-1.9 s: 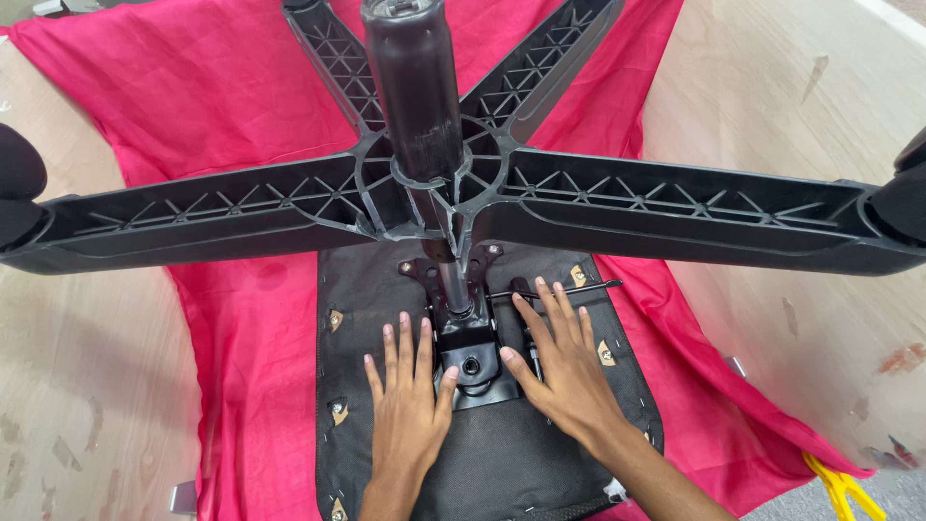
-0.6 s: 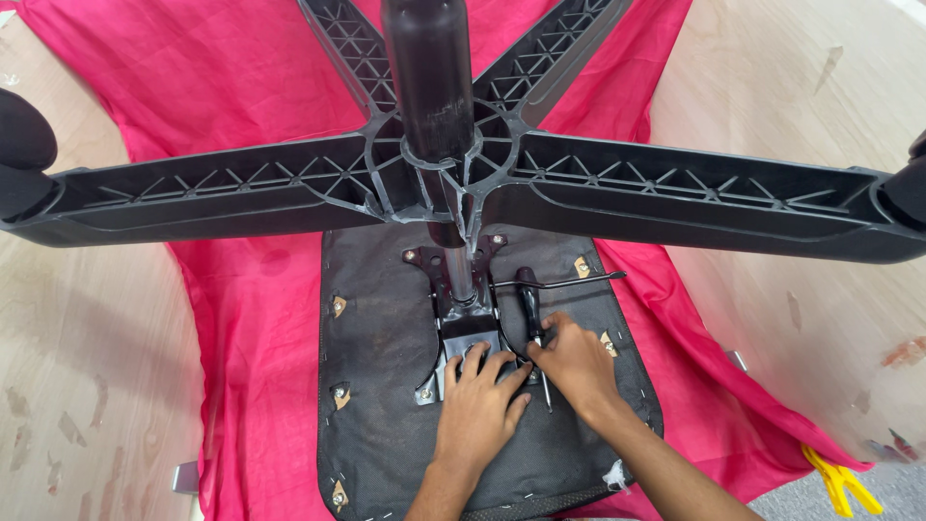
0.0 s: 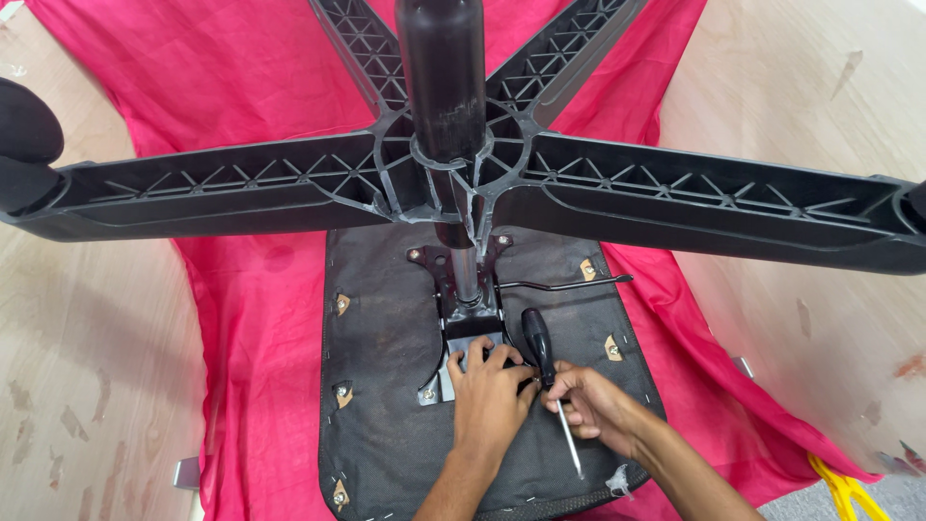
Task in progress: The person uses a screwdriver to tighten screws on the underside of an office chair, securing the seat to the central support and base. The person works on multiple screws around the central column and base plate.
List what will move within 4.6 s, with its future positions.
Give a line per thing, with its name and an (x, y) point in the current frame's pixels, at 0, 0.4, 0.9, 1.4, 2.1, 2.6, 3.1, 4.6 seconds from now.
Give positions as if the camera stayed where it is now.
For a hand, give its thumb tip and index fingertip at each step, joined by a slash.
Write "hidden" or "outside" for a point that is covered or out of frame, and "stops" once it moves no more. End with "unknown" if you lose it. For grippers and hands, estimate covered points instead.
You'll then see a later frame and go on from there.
black-handled screwdriver: (550, 382) (580, 342) (603, 330) (593, 335) (563, 339) (557, 332) (549, 343) (546, 329)
left hand: (535, 386)/(532, 370) (538, 383)/(535, 374) (543, 383)/(535, 372) (541, 381)/(533, 371) (543, 383)/(532, 370) (543, 382)/(538, 375) (542, 388)/(537, 375) (509, 402)/(504, 364)
right hand: (551, 392)/(552, 382) (576, 334)/(572, 343) (591, 320)/(584, 324) (569, 334)/(565, 346) (534, 354)/(539, 346) (537, 335)/(555, 298) (549, 309)/(540, 338) (547, 320)/(540, 289)

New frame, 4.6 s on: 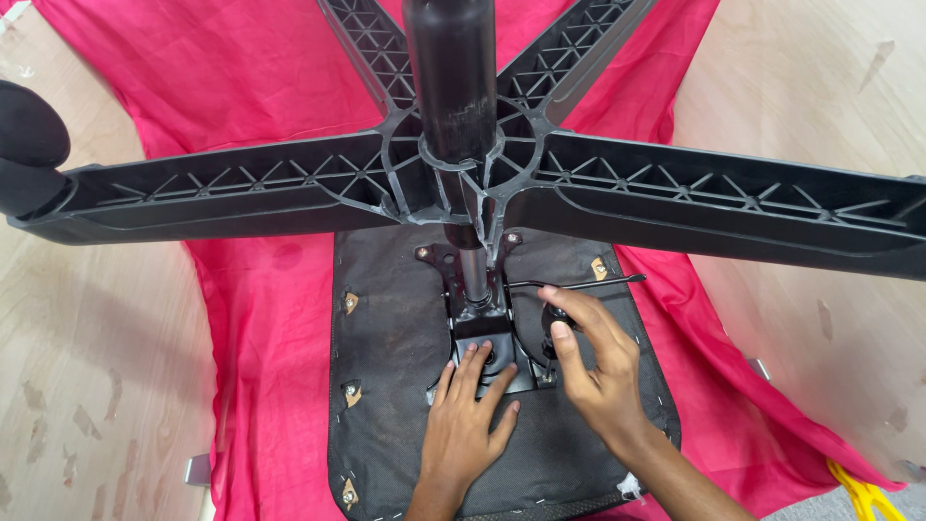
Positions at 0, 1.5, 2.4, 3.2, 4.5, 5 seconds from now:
left hand: (516, 405)/(510, 366) (510, 397)/(475, 341) (510, 395)/(475, 343) (510, 394)/(475, 342) (510, 395)/(474, 341) (509, 395)/(482, 345)
right hand: (556, 324)/(549, 293) (541, 342)/(554, 306) (550, 334)/(558, 299) (547, 331)/(556, 298) (564, 334)/(559, 298) (549, 344)/(563, 302)

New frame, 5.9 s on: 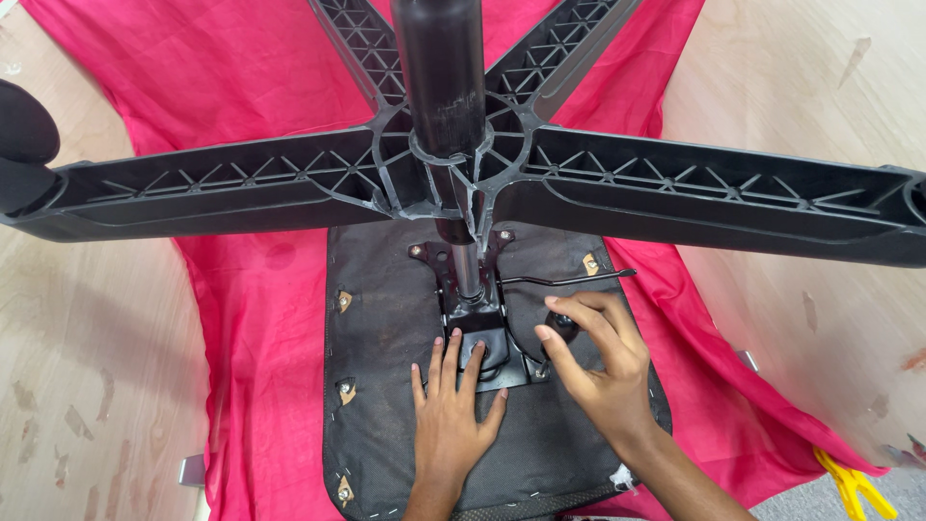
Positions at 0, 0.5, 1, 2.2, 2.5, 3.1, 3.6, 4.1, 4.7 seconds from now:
right hand: (545, 333)/(553, 299) (550, 328)/(556, 285) (552, 332)/(550, 297) (563, 319)/(557, 283) (558, 319)/(557, 276) (549, 331)/(564, 295) (554, 323)/(565, 280) (560, 328)/(565, 281) (549, 330)/(563, 292)

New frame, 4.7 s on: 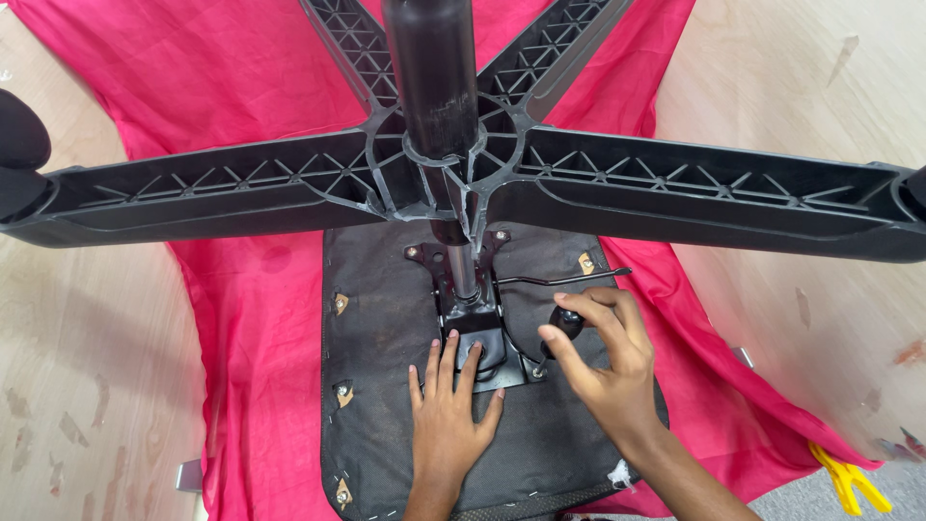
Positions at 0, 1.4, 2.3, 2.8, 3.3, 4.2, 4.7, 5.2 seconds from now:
right hand: (546, 328)/(560, 290) (558, 327)/(556, 295) (544, 341)/(558, 303) (544, 332)/(556, 299) (553, 327)/(555, 288) (556, 334)/(560, 299) (568, 306)/(562, 287) (599, 265)/(577, 270)

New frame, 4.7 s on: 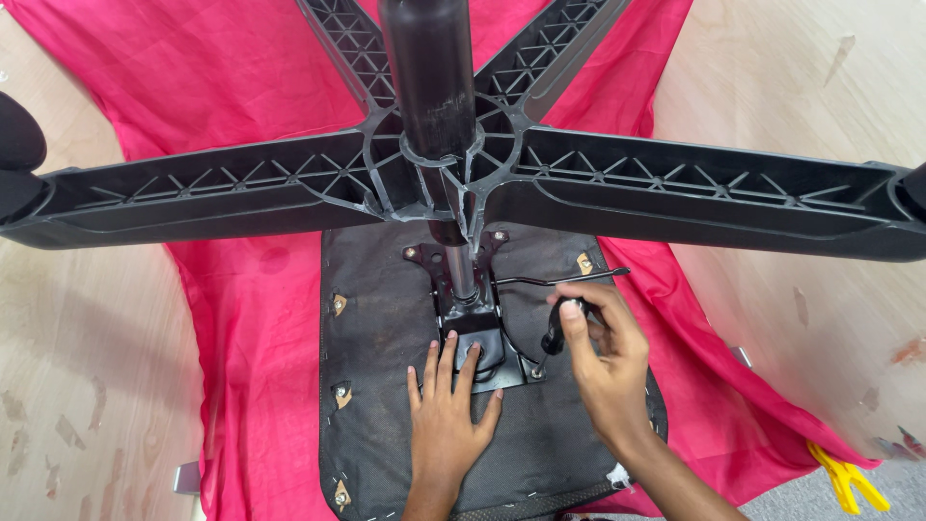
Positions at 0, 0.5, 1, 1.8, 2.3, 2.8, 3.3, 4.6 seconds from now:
right hand: (566, 307)/(561, 288) (598, 266)/(576, 271) (588, 266)/(559, 270) (604, 271)/(571, 271) (574, 287)/(566, 271) (533, 323)/(537, 289) (528, 340)/(544, 301) (545, 333)/(561, 301)

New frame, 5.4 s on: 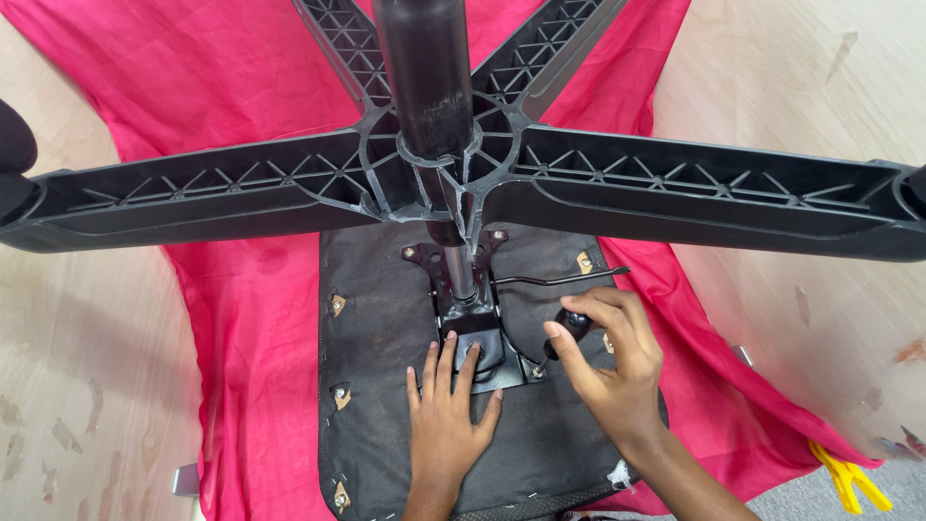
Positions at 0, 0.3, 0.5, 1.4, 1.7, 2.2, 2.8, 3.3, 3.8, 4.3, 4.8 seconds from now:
black-handled screwdriver: (561, 334) (565, 332) (557, 328) (550, 339) (553, 336) (550, 337) (554, 342) (557, 346) (561, 343) (559, 346) (583, 340)
left hand: (500, 393)/(473, 345) (499, 392)/(473, 344) (499, 393)/(473, 345) (499, 393)/(473, 344) (500, 391)/(472, 343) (499, 392)/(473, 344) (502, 392)/(480, 349) (530, 390)/(523, 363) (546, 383)/(533, 369) (554, 381)/(533, 373) (549, 386)/(540, 371)
right hand: (552, 326)/(568, 298) (549, 330)/(568, 297) (561, 328)/(573, 286) (557, 340)/(551, 306) (556, 340)/(554, 301) (558, 340)/(552, 304) (533, 352)/(539, 317) (559, 341)/(561, 309) (564, 340)/(564, 307) (558, 343)/(555, 313) (598, 322)/(602, 295)

